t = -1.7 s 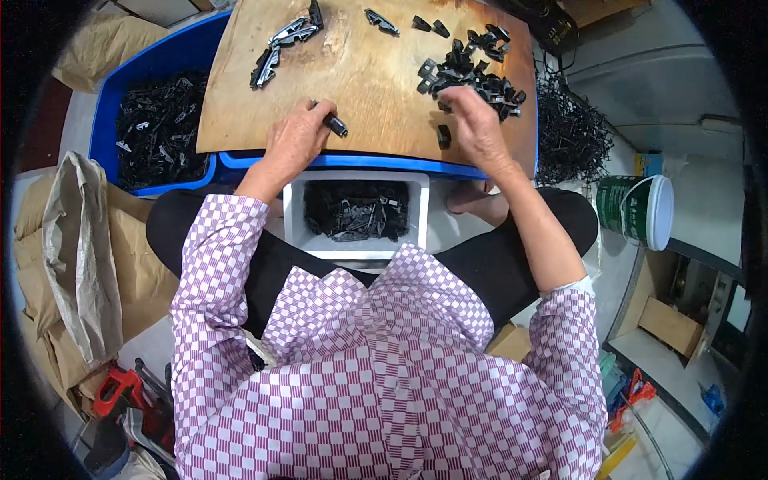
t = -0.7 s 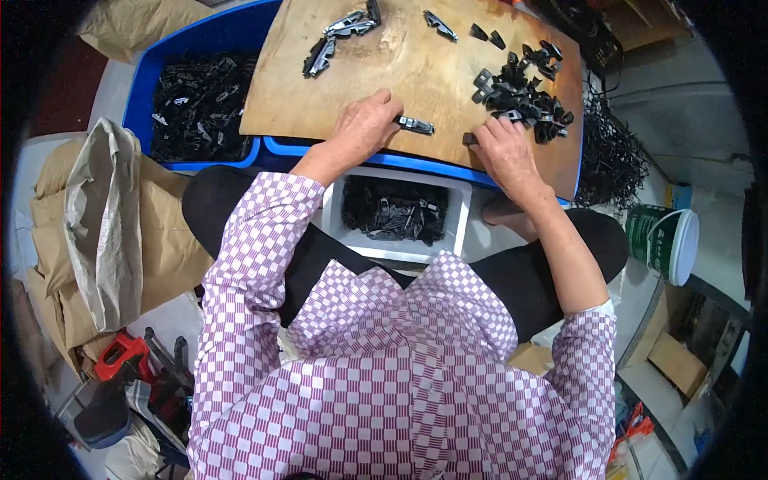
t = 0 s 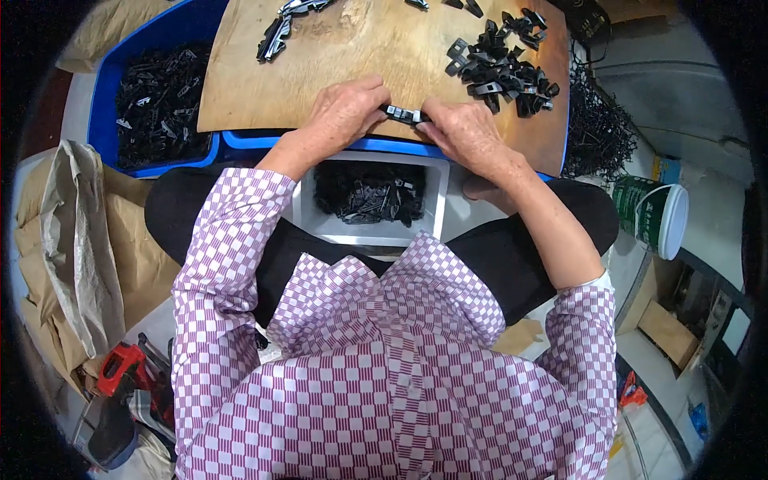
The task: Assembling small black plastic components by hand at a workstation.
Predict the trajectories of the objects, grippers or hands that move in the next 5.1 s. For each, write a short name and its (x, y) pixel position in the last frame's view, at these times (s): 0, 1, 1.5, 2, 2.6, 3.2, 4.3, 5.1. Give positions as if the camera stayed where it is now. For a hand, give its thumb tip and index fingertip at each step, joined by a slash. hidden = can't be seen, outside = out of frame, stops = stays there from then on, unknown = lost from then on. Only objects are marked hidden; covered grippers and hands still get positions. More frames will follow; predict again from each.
black plastic clip body: (268, 41) (296, 51) (341, 61) (372, 88) (376, 91) (389, 89) (381, 96) (381, 96)
black plastic clip body: (280, 35) (299, 36) (345, 24) (330, 26) (330, 26) (330, 26) (331, 37) (379, 73)
small black plastic cap: hidden hidden hidden (453, 68) (436, 67) (435, 75) (402, 98) (402, 98)
small black plastic cap: hidden hidden hidden (441, 42) (441, 42) (441, 42) (435, 51) (428, 85)
left hand: (381, 115)/(380, 104) (290, 46)/(290, 42) (329, 65)/(333, 52) (355, 99)/(355, 85) (357, 96)/(357, 84) (365, 93)/(364, 81) (331, 39)/(336, 29) (377, 58)/(375, 45)
right hand: (422, 127)/(436, 121) (458, 71)/(448, 59) (439, 68)/(438, 47) (475, 57)/(476, 42) (441, 73)/(442, 65) (437, 83)/(445, 73) (448, 51)/(437, 41) (429, 90)/(426, 79)

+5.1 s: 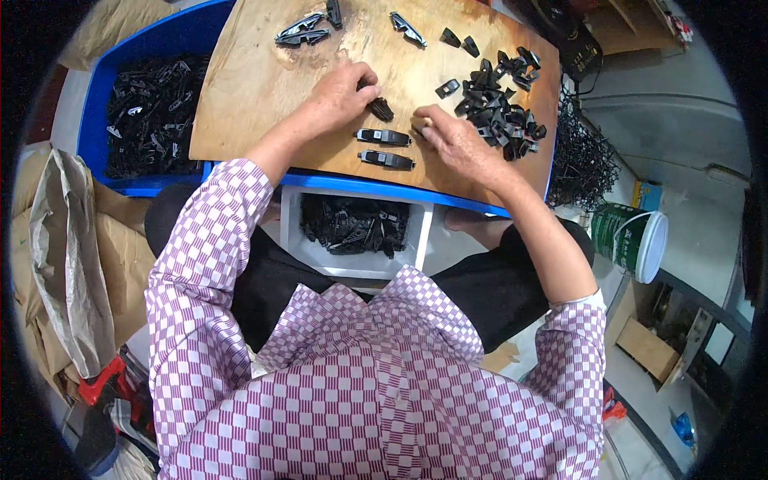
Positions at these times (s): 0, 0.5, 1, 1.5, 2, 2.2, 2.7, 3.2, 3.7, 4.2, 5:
black plastic clip body: (408, 30) (408, 30) (408, 30) (408, 30) (394, 32) (379, 77) (384, 88) (387, 89) (377, 95) hidden hidden
black plastic clip body: (305, 38) (305, 38) (305, 38) (305, 38) (305, 38) (305, 38) (305, 38) (305, 38) (305, 38) (311, 37) (385, 117)
black plastic clip body: (300, 26) (300, 26) (300, 26) (300, 26) (300, 26) (300, 26) (300, 26) (300, 26) (300, 26) (300, 26) (393, 97)
small black plastic cap: (424, 122) (419, 134) (409, 118) (399, 120) (399, 120) (399, 120) (399, 120) (399, 120) (399, 120) hidden hidden
small black plastic cap: (448, 88) (448, 88) (448, 88) (434, 91) (422, 95) (417, 97) (415, 95) (406, 90) (392, 96) hidden hidden
left hand: (375, 89)/(374, 74) (373, 113)/(376, 100) (371, 114)/(371, 102) (373, 88)/(375, 77) (395, 48)/(398, 32) (376, 59)/(369, 53) (366, 88)/(365, 76) (373, 91)/(370, 79) (366, 99)/(366, 89) (306, 47)/(306, 31) (367, 115)/(370, 105)
right hand: (424, 127)/(422, 115) (425, 138)/(428, 124) (408, 132)/(421, 124) (434, 107)/(433, 96) (425, 98)/(418, 86) (418, 97)/(412, 91) (424, 105)/(427, 96) (412, 108)/(426, 104) (389, 103)/(402, 98) (438, 148)/(440, 136) (463, 129)/(462, 123)

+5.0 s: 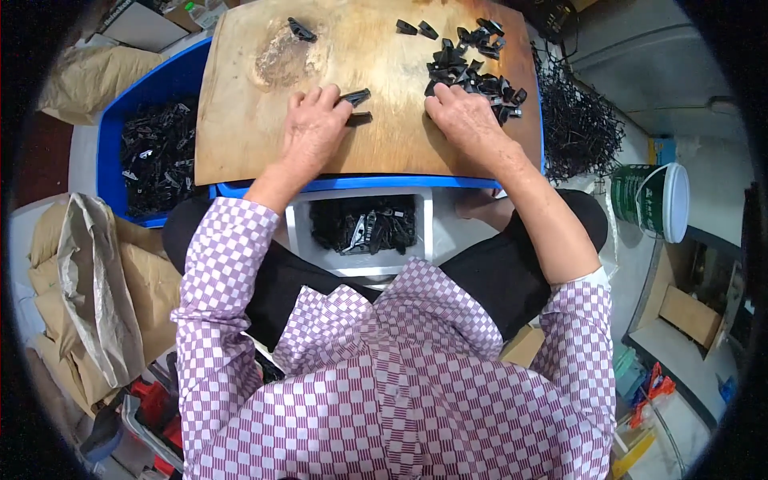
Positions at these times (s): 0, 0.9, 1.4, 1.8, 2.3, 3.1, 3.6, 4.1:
black plastic clip body: (354, 119) (367, 137) (360, 136) (377, 146) stops
black plastic clip body: (350, 98) (345, 102) (345, 102) (345, 102) (345, 102) (345, 102) (359, 103) (374, 115)
small black plastic cap: hidden hidden (433, 126) (400, 141) (396, 148) (381, 146) (392, 149) (392, 149)
left hand: (347, 122)/(347, 112) (358, 136)/(360, 128) (339, 142)/(335, 134) (359, 151)/(356, 142) (362, 155)/(357, 145) (364, 155)/(360, 147) (352, 113)/(348, 104) (358, 123)/(355, 113)
right hand: (444, 115)/(441, 110) (430, 130)/(437, 114) (444, 132)/(441, 117) (413, 148)/(422, 139) (413, 161)/(423, 152) (393, 162)/(402, 151) (440, 115)/(437, 102) (433, 117)/(434, 103)

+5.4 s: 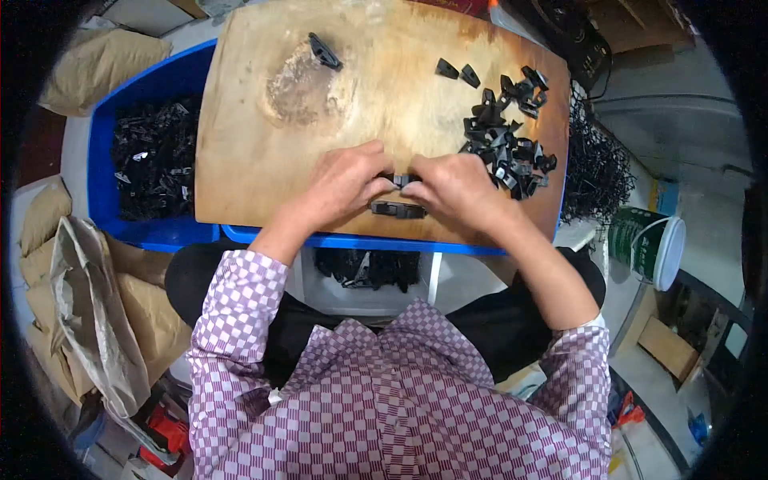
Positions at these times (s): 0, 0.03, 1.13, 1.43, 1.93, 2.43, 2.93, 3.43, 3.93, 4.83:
black plastic clip body: (324, 52) (324, 52) (397, 137) (388, 139) (379, 139) hidden hidden hidden hidden hidden
small black plastic cap: hidden hidden (424, 117) (406, 134) hidden hidden hidden hidden hidden hidden
left hand: (375, 173)/(378, 167) (375, 171)/(379, 166) (370, 139)/(370, 123) (369, 143)/(366, 131) (373, 138)/(377, 126) (360, 214)/(354, 217) (350, 211)/(361, 212) (342, 281)/(327, 263) (168, 215)/(169, 203) (207, 201)/(205, 188)
right hand: (410, 175)/(419, 162) (413, 168)/(421, 155) (421, 128)/(432, 115) (411, 140)/(422, 128) (380, 132)/(375, 122) (364, 160)/(378, 142) (358, 249)/(357, 227) (377, 269)/(373, 253) (311, 250)/(306, 236) (474, 87)/(483, 75)

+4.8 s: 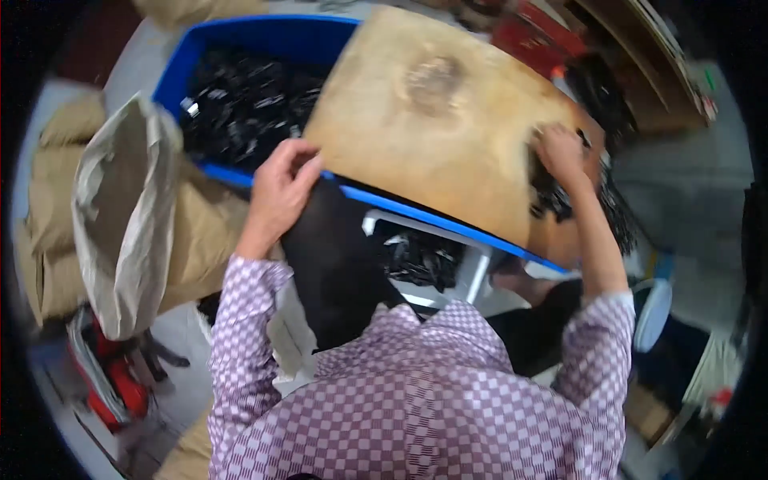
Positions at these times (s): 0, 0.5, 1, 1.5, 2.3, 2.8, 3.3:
white and red paper bowl: (239, 352) (239, 352) (239, 352) (239, 355) (278, 72) (289, 75) (290, 71)
left hand: (316, 160)/(314, 148) (263, 148)/(259, 143) (317, 294)/(315, 293) (262, 352)/(254, 347) (272, 101)/(271, 113) (251, 148)/(242, 159) (227, 128)/(225, 153)
right hand: (535, 143)/(542, 135) (329, 123)/(317, 109) (300, 195)/(299, 182) (286, 196)/(284, 178) (285, 74)/(303, 38) (299, 96)/(294, 61) (295, 93)/(303, 58)

